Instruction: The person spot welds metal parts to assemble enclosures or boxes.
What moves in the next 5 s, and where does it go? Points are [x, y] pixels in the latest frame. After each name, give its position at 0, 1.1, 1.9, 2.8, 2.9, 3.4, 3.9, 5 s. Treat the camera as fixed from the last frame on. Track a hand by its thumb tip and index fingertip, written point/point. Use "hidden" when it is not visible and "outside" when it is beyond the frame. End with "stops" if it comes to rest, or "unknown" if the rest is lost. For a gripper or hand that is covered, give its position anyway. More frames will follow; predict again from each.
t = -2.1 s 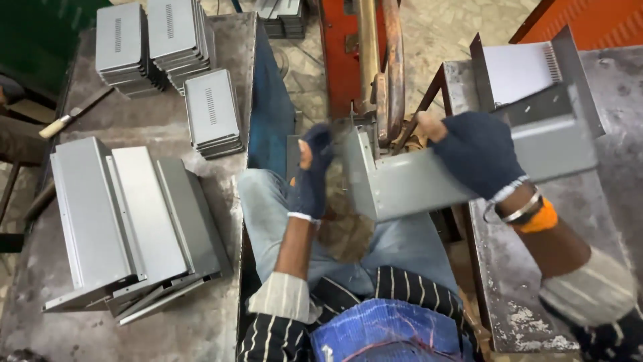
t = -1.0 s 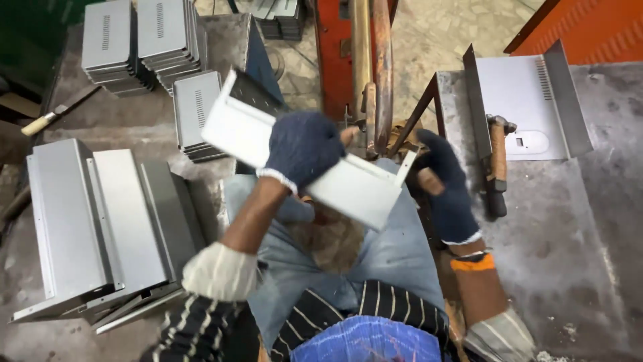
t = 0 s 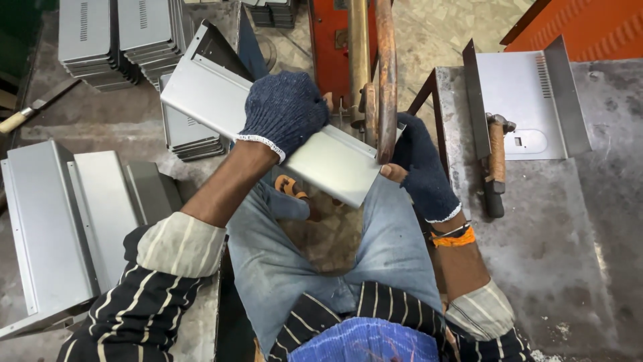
gray metal enclosure with vented ends: [279, 131] [284, 146] [299, 149] [289, 143] [289, 140] [305, 133] [298, 131] outside
left hand: [332, 98]/[307, 108] [332, 99]/[311, 102] [335, 103]/[312, 118] [333, 105]/[315, 117] [334, 103]/[314, 116] [345, 83]/[326, 92] [345, 86]/[331, 90] [571, 298]/[522, 294]
right hand: [374, 169]/[392, 120] [374, 168]/[389, 124] [384, 173]/[389, 118] [387, 174]/[390, 128] [390, 172]/[392, 125] [417, 118]/[398, 104] [411, 123]/[400, 111] outside/[640, 241]

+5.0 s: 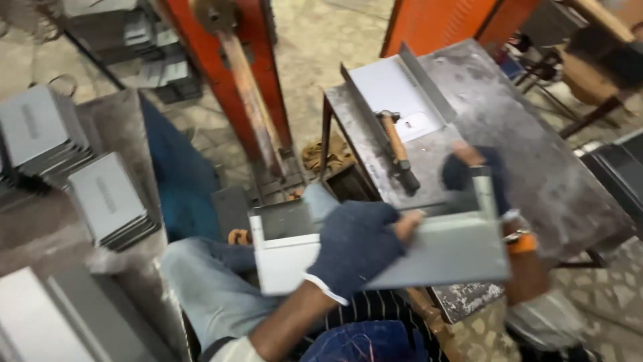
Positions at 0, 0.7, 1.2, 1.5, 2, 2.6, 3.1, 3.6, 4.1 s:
gray metal enclosure with vented ends: [380, 241] [534, 123] [410, 172] [410, 172] [410, 172] [410, 172] [410, 172] [410, 172] hidden
gray metal enclosure body with keyholes: [35, 322] [35, 322] [35, 322] [35, 322] outside [3, 319] [34, 275] [212, 126] [334, 129]
left hand: [420, 217]/[401, 231] [462, 227]/[451, 223] [394, 200]/[390, 199] [197, 204]/[193, 206] [17, 319]/outside [63, 307]/outside [119, 300]/[124, 235] [232, 200]/[213, 167] [334, 201]/[336, 198]
right hand: [502, 147]/[486, 170] [465, 148]/[479, 148] [398, 163]/[399, 156] [256, 268]/[259, 260] [236, 289]/[236, 280] [194, 276]/[196, 265] [156, 275]/[96, 209] [357, 145]/[361, 109] [361, 175]/[352, 159]

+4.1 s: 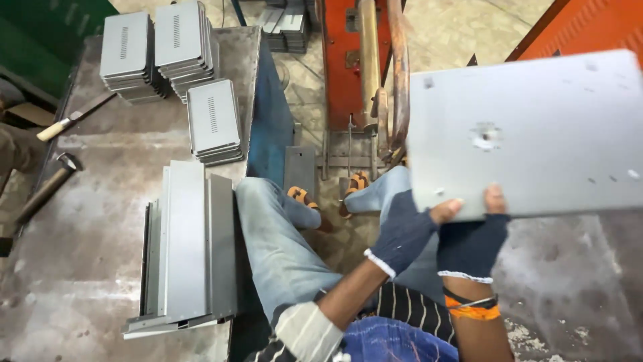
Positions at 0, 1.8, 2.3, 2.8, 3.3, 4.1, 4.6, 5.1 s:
gray metal enclosure body with keyholes: [524, 136] [436, 128] [440, 134] [439, 133] [461, 106] [462, 77] [461, 84] [472, 108]
gray vented end panel: [213, 116] [299, 183] [346, 178] [344, 171] [355, 149] [360, 119] [361, 124] [366, 176]
left hand: [458, 209]/[453, 205] [318, 205]/[329, 200] [333, 180]/[357, 188] [337, 177]/[362, 176] [393, 220]/[352, 152] [393, 179]/[353, 116] [390, 185]/[356, 124] [349, 159]/[340, 132]
right hand: [497, 192]/[483, 171] [437, 181]/[427, 163] [439, 180]/[430, 166] [440, 179]/[428, 165] [451, 157]/[440, 141] [451, 128]/[440, 114] [446, 138]/[432, 125] [466, 165]/[456, 151]

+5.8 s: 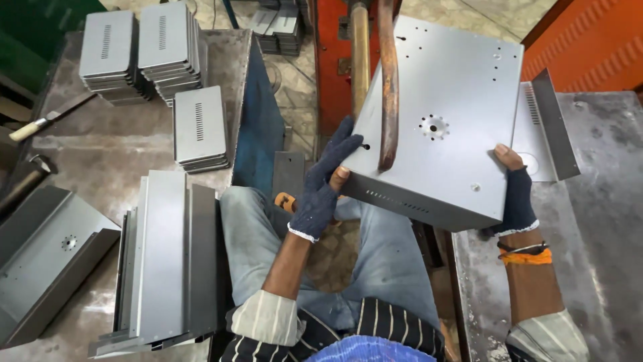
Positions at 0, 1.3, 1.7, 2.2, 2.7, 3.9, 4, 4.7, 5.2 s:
gray metal enclosure body with keyholes: [437, 123] [438, 112] [438, 110] [437, 99] [434, 99] [404, 129] [402, 128] [402, 130] [404, 124]
gray vented end panel: [414, 206] [418, 195] [421, 193] [421, 187] [425, 188] [415, 204] [415, 204] [412, 200] [423, 192]
ball-peen hammer with wooden handle: hidden hidden hidden hidden hidden [507, 169] [519, 166] [380, 274] [375, 228]
left hand: [348, 169]/[359, 139] [345, 165]/[362, 142] [350, 161]/[361, 141] [346, 159]/[358, 142] [344, 162]/[356, 143] [350, 163]/[328, 145] [350, 163]/[328, 144] [357, 155]/[336, 136] [355, 158]/[339, 141]
right hand: [500, 149]/[484, 152] [502, 137]/[492, 142] [504, 133]/[497, 140] [502, 123]/[496, 133] [497, 120]/[478, 120] [499, 186]/[510, 192] [505, 190]/[511, 194] [371, 271]/[377, 248] [373, 242]/[372, 222]

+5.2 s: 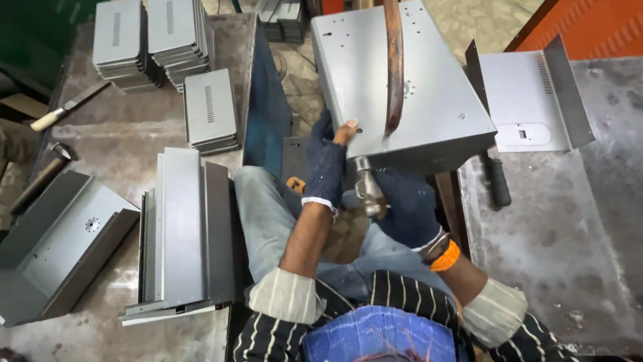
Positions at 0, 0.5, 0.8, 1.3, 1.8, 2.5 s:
gray vented end panel: [422, 158] [418, 163] [420, 161] [421, 162] [435, 154] [411, 163]
ball-peen hammer with wooden handle: [374, 191] [375, 208] [372, 196] [371, 218] [380, 166] [434, 212]
right hand: [372, 206]/[371, 186] [370, 216]/[373, 192] [372, 205]/[373, 183] [370, 213]/[374, 187] [368, 179]/[376, 167] [433, 213]/[446, 217]

